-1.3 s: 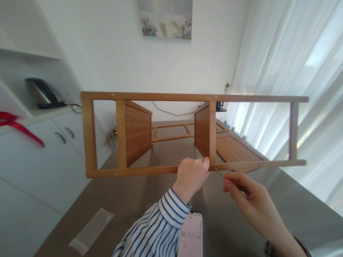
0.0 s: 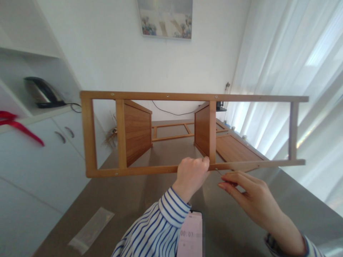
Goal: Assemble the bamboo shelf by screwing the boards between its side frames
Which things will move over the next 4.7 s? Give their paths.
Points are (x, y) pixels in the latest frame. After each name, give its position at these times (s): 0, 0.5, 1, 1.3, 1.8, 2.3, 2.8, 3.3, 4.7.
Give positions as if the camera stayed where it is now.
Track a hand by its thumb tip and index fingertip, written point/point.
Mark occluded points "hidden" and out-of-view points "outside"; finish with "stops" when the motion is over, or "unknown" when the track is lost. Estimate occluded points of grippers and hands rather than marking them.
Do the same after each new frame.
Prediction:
right hand: (224, 187)/(221, 182) (223, 179)/(220, 176) (225, 185)/(220, 180) (231, 189)/(219, 175) (229, 184)/(219, 175) (221, 183)/(218, 174) (221, 185)/(221, 179) (219, 184)/(220, 184) (228, 172)/(227, 170)

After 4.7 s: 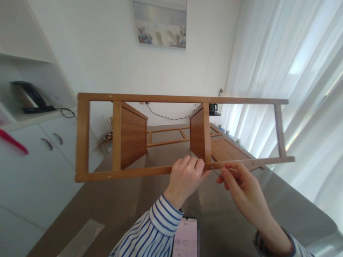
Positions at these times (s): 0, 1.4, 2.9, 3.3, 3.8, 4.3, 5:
left hand: (208, 170)/(199, 169) (209, 171)/(199, 170) (209, 170)/(200, 168) (209, 170)/(198, 169) (209, 170)/(198, 170) (211, 170)/(198, 153) (208, 169)/(194, 166)
right hand: (223, 170)/(222, 169) (223, 181)/(218, 177) (221, 175)/(220, 168) (220, 179)/(219, 181) (221, 176)/(221, 175) (220, 177)/(218, 177) (217, 180)/(213, 174)

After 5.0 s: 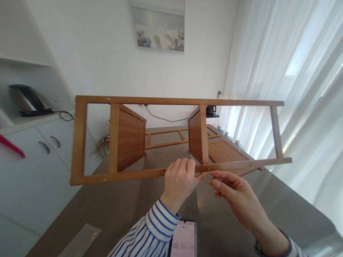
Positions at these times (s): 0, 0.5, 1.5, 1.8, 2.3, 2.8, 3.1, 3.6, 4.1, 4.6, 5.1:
left hand: (206, 171)/(191, 168) (206, 172)/(191, 172) (206, 172)/(191, 172) (207, 172)/(191, 172) (205, 172)/(195, 169) (207, 173)/(195, 173) (207, 172)/(195, 173) (207, 173)/(195, 173) (207, 172)/(196, 173) (206, 173)/(194, 174) (210, 188)/(207, 186)
right hand: (214, 182)/(210, 175) (218, 182)/(213, 178) (221, 177)/(218, 178) (222, 181)/(218, 179) (220, 183)/(216, 179) (217, 179)/(214, 176) (218, 175)/(215, 174) (219, 185)/(212, 179) (215, 182)/(214, 182) (222, 179)/(219, 164) (216, 174)/(214, 164)

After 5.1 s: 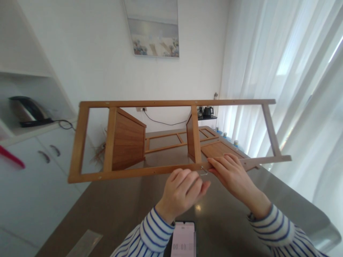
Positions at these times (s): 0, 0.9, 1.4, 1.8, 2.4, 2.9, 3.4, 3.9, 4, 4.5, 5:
left hand: (205, 185)/(202, 182) (201, 167)/(199, 166) (202, 168)/(200, 167) (202, 167)/(201, 168) (203, 168)/(202, 170) (202, 168)/(201, 170) (201, 169)/(201, 170) stops
right hand: (211, 172)/(209, 162) (214, 174)/(211, 163) (211, 183)/(209, 179) (212, 182)/(211, 183) (208, 181)/(213, 187) (204, 179)/(210, 181) (205, 177)/(212, 187) stops

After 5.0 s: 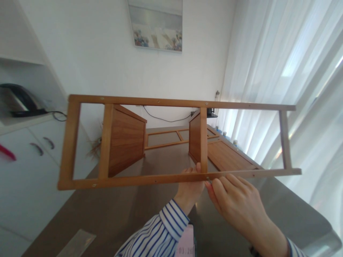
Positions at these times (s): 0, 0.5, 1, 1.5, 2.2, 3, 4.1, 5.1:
bamboo side frame with two boards attached: (197, 141) (196, 140) (195, 140) (195, 140) (192, 148) (173, 160) hidden (162, 170)
metal hex key: (209, 182) (210, 181) (211, 180) (221, 205) (226, 214) stops
left hand: (202, 174)/(202, 174) (203, 174)/(203, 174) (203, 175)/(203, 173) (204, 172)/(200, 170) (201, 176)/(199, 178) (178, 209)/(177, 207) outside outside/(144, 244)
right hand: (209, 185)/(217, 196) (211, 183)/(219, 196) (213, 189)/(212, 182) (229, 223)/(222, 214) (300, 183)/(303, 171) (263, 171)/(266, 179) unknown

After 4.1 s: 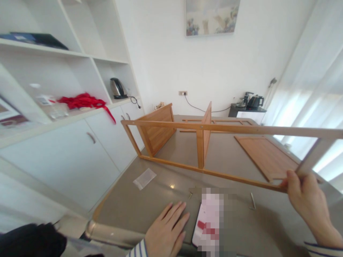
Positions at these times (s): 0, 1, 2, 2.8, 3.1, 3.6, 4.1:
small dark screw: (191, 194) (191, 194) (189, 201) (189, 193) (189, 194) (184, 196) (185, 203)
left hand: (184, 235)/(191, 217) (185, 208)/(183, 188) (186, 205)/(188, 207) (190, 194)/(192, 196) (189, 196)/(190, 197) (188, 198)/(187, 197) (196, 194)/(198, 188)

